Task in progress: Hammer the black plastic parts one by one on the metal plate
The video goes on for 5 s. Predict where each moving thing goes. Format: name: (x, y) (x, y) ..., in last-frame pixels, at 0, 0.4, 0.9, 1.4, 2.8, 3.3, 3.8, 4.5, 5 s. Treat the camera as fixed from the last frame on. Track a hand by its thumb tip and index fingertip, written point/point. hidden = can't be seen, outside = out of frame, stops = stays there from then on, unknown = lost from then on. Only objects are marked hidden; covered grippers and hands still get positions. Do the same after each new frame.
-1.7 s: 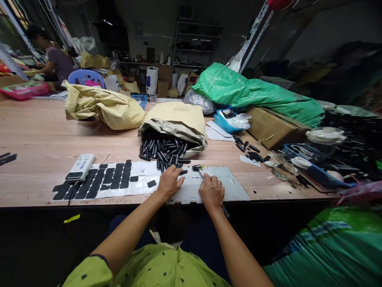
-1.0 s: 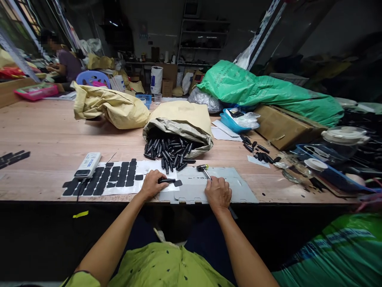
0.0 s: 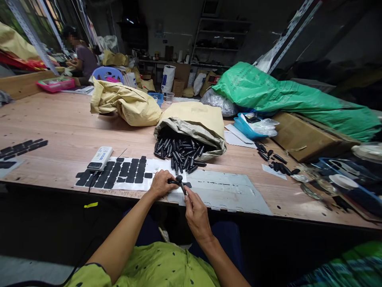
small hammer: (184, 190) (188, 190) (215, 175) (215, 175) (215, 174) (215, 175) (215, 174) (214, 175) (190, 185)
black plastic part: (173, 181) (175, 182) (178, 181) (174, 174) (175, 216) hidden hidden hidden hidden
black plastic part: hidden hidden hidden hidden hidden hidden (160, 150) (177, 181) (176, 183)
left hand: (177, 185)/(174, 183) (177, 185)/(175, 182) (177, 182)/(174, 182) (172, 171)/(171, 182) (185, 217)/(179, 216) (192, 231)/(197, 225) (165, 151)/(161, 154) (177, 183)/(176, 180) (177, 184)/(178, 182)
right hand: (186, 197)/(183, 185) (191, 197)/(187, 187) (219, 181)/(218, 175) (217, 181)/(218, 176) (218, 180)/(218, 175) (218, 180)/(218, 175) (218, 180)/(218, 175) (217, 180)/(218, 179) (195, 190)/(190, 186)

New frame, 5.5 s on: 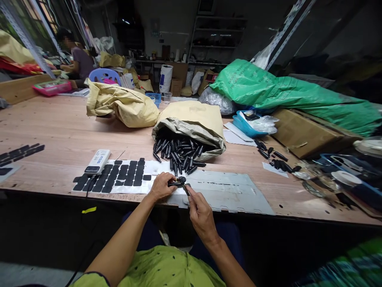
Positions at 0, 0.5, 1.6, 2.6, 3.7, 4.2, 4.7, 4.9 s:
small hammer: (186, 191) (189, 190) (213, 175) (213, 174) (209, 177) (185, 189) (188, 190) (196, 184)
black plastic part: (175, 183) (176, 184) (186, 202) hidden hidden hidden hidden hidden
black plastic part: (157, 158) (157, 158) (157, 158) (159, 158) (177, 183) stops
left hand: (174, 187)/(177, 182) (174, 186)/(176, 184) (186, 206)/(186, 202) (158, 154)/(155, 158) (176, 185)/(177, 182) stops
right hand: (190, 198)/(185, 185) (192, 197)/(188, 185) (217, 180)/(216, 174) (216, 180)/(216, 175) (211, 182)/(209, 178) (189, 195)/(185, 189) (192, 195)/(188, 189) (200, 189)/(196, 184)

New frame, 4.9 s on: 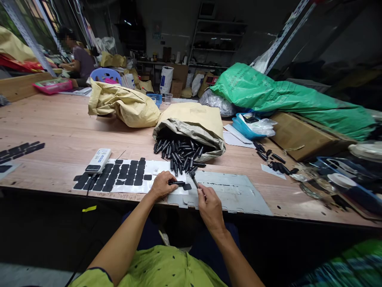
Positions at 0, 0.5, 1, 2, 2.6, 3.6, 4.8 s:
small hammer: (196, 184) (212, 176) (211, 176) (211, 176) (211, 176) (180, 188) (211, 175)
black plastic part: (177, 183) (178, 183) (198, 234) hidden hidden hidden hidden
black plastic part: hidden hidden hidden (168, 162) (169, 170) (171, 182) (175, 184)
left hand: (176, 185)/(176, 183) (177, 184)/(177, 183) (195, 234)/(194, 233) (170, 163)/(170, 165) (168, 173)/(168, 171) (175, 186)/(172, 183) (173, 185)/(173, 183)
right hand: (200, 189)/(196, 184) (214, 182)/(216, 179) (214, 182)/(215, 178) (214, 182)/(215, 178) (215, 181)/(215, 178) (184, 193)/(179, 184) (213, 180)/(213, 175)

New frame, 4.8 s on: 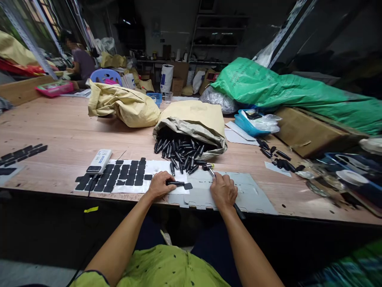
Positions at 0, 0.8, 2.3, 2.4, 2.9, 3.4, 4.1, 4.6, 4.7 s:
small hammer: (213, 174) (211, 174) (209, 172) (200, 176) (181, 185) (185, 185) (211, 172) stops
black plastic part: (173, 169) (173, 169) (176, 180) (175, 180) (173, 180) (174, 180) (176, 180) (192, 223) (191, 224)
left hand: (174, 185)/(174, 183) (189, 251)/(192, 231) (176, 182)/(176, 180) (176, 183)/(175, 180) (174, 183)/(174, 181) (175, 184)/(175, 180) (177, 181)/(175, 180) (190, 223)/(188, 230) (188, 224)/(186, 233)
right hand: (214, 179)/(215, 174) (215, 178)/(215, 174) (212, 178)/(210, 177) (204, 180)/(201, 180) (186, 189)/(181, 185) (190, 188)/(186, 186) (213, 177)/(214, 174) stops

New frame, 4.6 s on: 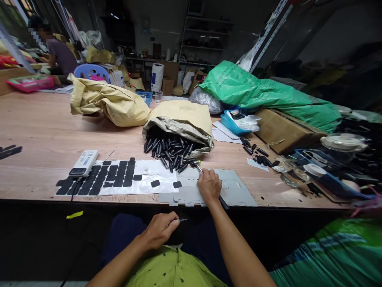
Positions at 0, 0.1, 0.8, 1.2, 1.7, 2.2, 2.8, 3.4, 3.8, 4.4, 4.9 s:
small hammer: (199, 170) (200, 170) (200, 169) (199, 169) (200, 170) (178, 183) (179, 182) (202, 172) stops
black plastic part: (164, 163) (164, 163) (165, 163) (163, 162) (168, 181) (166, 180) (167, 180) (168, 181) (167, 179) (180, 231) hidden
left hand: (179, 220)/(178, 227) (177, 222)/(176, 230) (164, 161)/(162, 166) (163, 167)/(161, 168) (167, 183)/(166, 180) (167, 183)/(167, 181) (166, 183)/(166, 181) (166, 183)/(166, 181) (169, 180)/(166, 180) (180, 237)/(180, 234) (175, 179)/(177, 179)
right hand: (202, 174)/(203, 171) (202, 174)/(202, 171) (202, 173)/(202, 171) (201, 173)/(202, 172) (202, 173)/(203, 172) (181, 187)/(177, 183) (182, 188)/(179, 183) (204, 176)/(204, 174) stops

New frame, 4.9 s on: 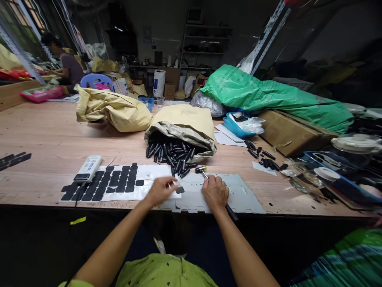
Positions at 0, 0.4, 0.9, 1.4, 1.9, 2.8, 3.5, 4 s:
small hammer: (205, 175) (205, 175) (205, 176) (205, 175) (199, 180) (181, 188) (202, 176) (200, 177)
black plastic part: hidden (149, 150) (152, 161) (169, 186) stops
left hand: (177, 185)/(180, 184) (149, 151)/(148, 152) (155, 163)/(153, 165) (170, 187)/(170, 184) (169, 187)/(169, 185) (168, 187)/(168, 186) (169, 186)/(168, 186) (170, 186)/(169, 189)
right hand: (207, 180)/(209, 178) (207, 179)/(209, 178) (207, 180)/(209, 178) (207, 180)/(209, 178) (200, 185)/(198, 183) (185, 193)/(180, 183) (205, 182)/(205, 177) (204, 182)/(203, 178)

